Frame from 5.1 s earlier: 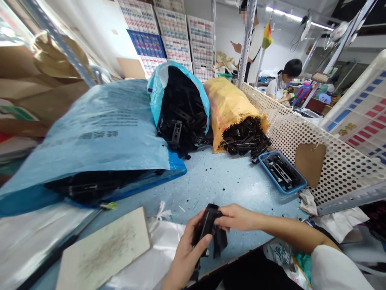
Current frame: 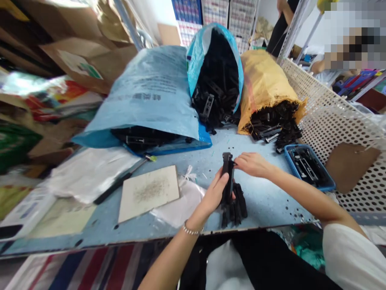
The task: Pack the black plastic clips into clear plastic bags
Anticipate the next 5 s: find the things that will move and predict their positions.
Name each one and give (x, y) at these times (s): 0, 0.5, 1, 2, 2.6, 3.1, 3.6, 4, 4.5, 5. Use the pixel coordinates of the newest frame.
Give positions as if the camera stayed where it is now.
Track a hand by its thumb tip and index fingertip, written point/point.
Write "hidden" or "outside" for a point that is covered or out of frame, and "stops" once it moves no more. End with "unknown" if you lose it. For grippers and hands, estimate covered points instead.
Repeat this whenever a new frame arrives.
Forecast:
black plastic clip bundle: (227, 177) (217, 180) (226, 206) (240, 197) stops
black plastic clip bundle: hidden hidden hidden (223, 168) (220, 179) (220, 183) (209, 181) (217, 190) (225, 199) hidden
black plastic clip bundle: hidden hidden hidden hidden hidden hidden hidden hidden (254, 132) (224, 176)
left hand: (228, 171)/(230, 166) (216, 176)/(212, 167) (219, 202)/(215, 189) (232, 168)/(223, 154) (225, 184)/(215, 163) (223, 184)/(214, 164) (214, 178)/(210, 165) unknown
right hand: (233, 165)/(236, 164) (224, 194)/(226, 194) (264, 141)/(264, 135) (234, 160)/(233, 156) (227, 162)/(231, 177) (226, 168)/(229, 182) (219, 197)/(225, 197) (235, 178)/(234, 182) (255, 138)/(259, 135) (240, 193)/(233, 184)

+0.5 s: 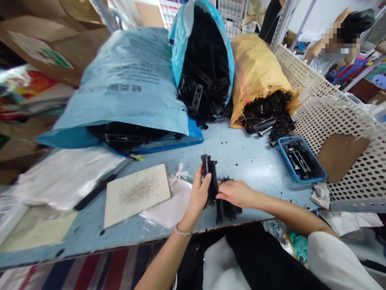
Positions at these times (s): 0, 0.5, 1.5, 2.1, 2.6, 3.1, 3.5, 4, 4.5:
black plastic clip bundle: (209, 177) (221, 203) (233, 194) stops
black plastic clip bundle: hidden hidden (215, 166) (211, 177) (212, 181) (200, 180) (210, 188) (219, 196) hidden
black plastic clip bundle: hidden hidden hidden hidden hidden hidden hidden (247, 126) (216, 173)
left hand: (208, 174)/(204, 165) (213, 199)/(209, 187) (224, 165)/(214, 151) (216, 183)/(206, 161) (214, 183)/(204, 161) (204, 177)/(200, 163) unknown
right hand: (217, 192)/(220, 191) (257, 135)/(258, 129) (225, 157)/(225, 152) (218, 160)/(223, 175) (217, 165)/(221, 180) (210, 196)/(218, 195) (228, 174)/(228, 179) (249, 133)/(252, 129) (233, 191)/(226, 182)

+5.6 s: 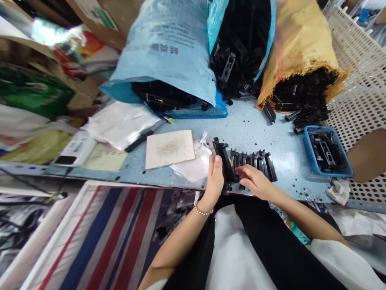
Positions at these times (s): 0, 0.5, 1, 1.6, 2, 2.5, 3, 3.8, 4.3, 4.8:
black plastic clip bundle: (237, 162) (237, 162) (237, 162) (237, 162) (237, 162) (237, 162) (230, 169) (232, 165) (226, 162) (209, 152)
black plastic clip bundle: (223, 164) (241, 162) (232, 159) (208, 151) (220, 157) (205, 176) (158, 234) hidden hidden hidden
clear plastic bag: hidden (195, 160) (196, 162) (193, 165) (195, 163) (196, 171) (159, 236) hidden hidden hidden
clear plastic bag: hidden hidden hidden hidden hidden hidden (195, 165) (198, 163) (197, 157) (195, 165)
left hand: (218, 156)/(226, 161) (211, 171)/(207, 169) (204, 171)/(206, 175) (190, 176)/(192, 177) (187, 178)/(193, 163) (197, 190)/(209, 175) (164, 232)/(168, 232) (200, 165)/(203, 168) (203, 165)/(200, 169) (195, 168)/(199, 168)
right hand: (238, 182)/(234, 175) (240, 178)/(238, 176) (235, 173)/(230, 173) (209, 163)/(209, 163) (223, 172)/(218, 174) (215, 180)/(211, 191) (226, 180)/(230, 173) (234, 175)/(234, 174) (227, 173)/(230, 174) (213, 162)/(213, 160)

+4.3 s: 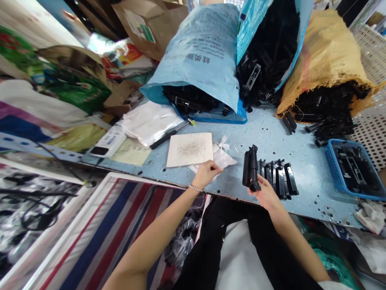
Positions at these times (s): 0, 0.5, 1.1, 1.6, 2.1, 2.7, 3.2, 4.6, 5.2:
black plastic clip bundle: (268, 173) (268, 173) (268, 173) (268, 173) (268, 173) (268, 173) (268, 173) (245, 190) (240, 188)
black plastic clip bundle: (251, 168) (235, 156) (237, 176) (197, 225) hidden hidden hidden hidden hidden
clear plastic bag: (218, 160) (217, 167) (235, 172) (195, 219) hidden hidden hidden hidden hidden
clear plastic bag: hidden hidden hidden (222, 197) (223, 188) (233, 184) (236, 177) stops
left hand: (222, 169)/(218, 173) (215, 170)/(219, 171) (227, 197)/(243, 183) (198, 243)/(210, 229) (213, 216)/(209, 224) (240, 185)/(234, 185) (234, 181)/(227, 182) (240, 209)/(255, 193) (239, 197)/(228, 176)
right hand: (250, 180)/(251, 181) (236, 167)/(235, 165) (237, 185)/(235, 187) (236, 191)/(231, 180) (233, 185)/(227, 177) (241, 182)/(240, 185) (246, 177)/(245, 180) (245, 188)/(242, 184) (249, 180)/(247, 171)

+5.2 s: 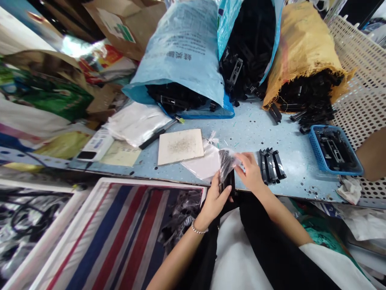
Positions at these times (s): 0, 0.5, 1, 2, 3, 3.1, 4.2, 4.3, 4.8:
black plastic clip bundle: (267, 166) (267, 166) (258, 169) (229, 150) (226, 146) (220, 144) (224, 164) (222, 163) (183, 217)
clear plastic bag: hidden (207, 162) (207, 162) (210, 160) (210, 160) (208, 161) (215, 155) (221, 160) (182, 212)
right hand: (236, 167)/(233, 160) (256, 180)/(253, 175) (264, 176)/(263, 169) (233, 162)/(232, 163) (230, 156)/(230, 159) (224, 155)/(226, 157) (228, 171)/(223, 173) (228, 170)/(227, 172) (230, 166)/(231, 160)

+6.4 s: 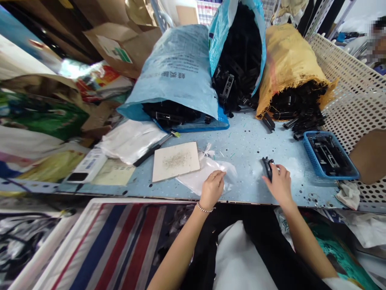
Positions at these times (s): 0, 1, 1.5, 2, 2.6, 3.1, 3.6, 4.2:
black plastic clip bundle: (268, 168) (212, 201) hidden hidden hidden hidden hidden hidden
black plastic clip bundle: (268, 122) (268, 122) (268, 122) (272, 119) (248, 161) (239, 162) (241, 164) (242, 165)
clear plastic bag: (221, 172) (216, 195) hidden hidden hidden hidden hidden hidden
left hand: (220, 178)/(226, 173) (212, 204)/(217, 195) unknown
right hand: (263, 173)/(267, 165) (225, 205)/(223, 212) (224, 202)/(221, 203) (267, 125)/(271, 118) (260, 164)/(255, 171) (246, 161)/(248, 163) unknown

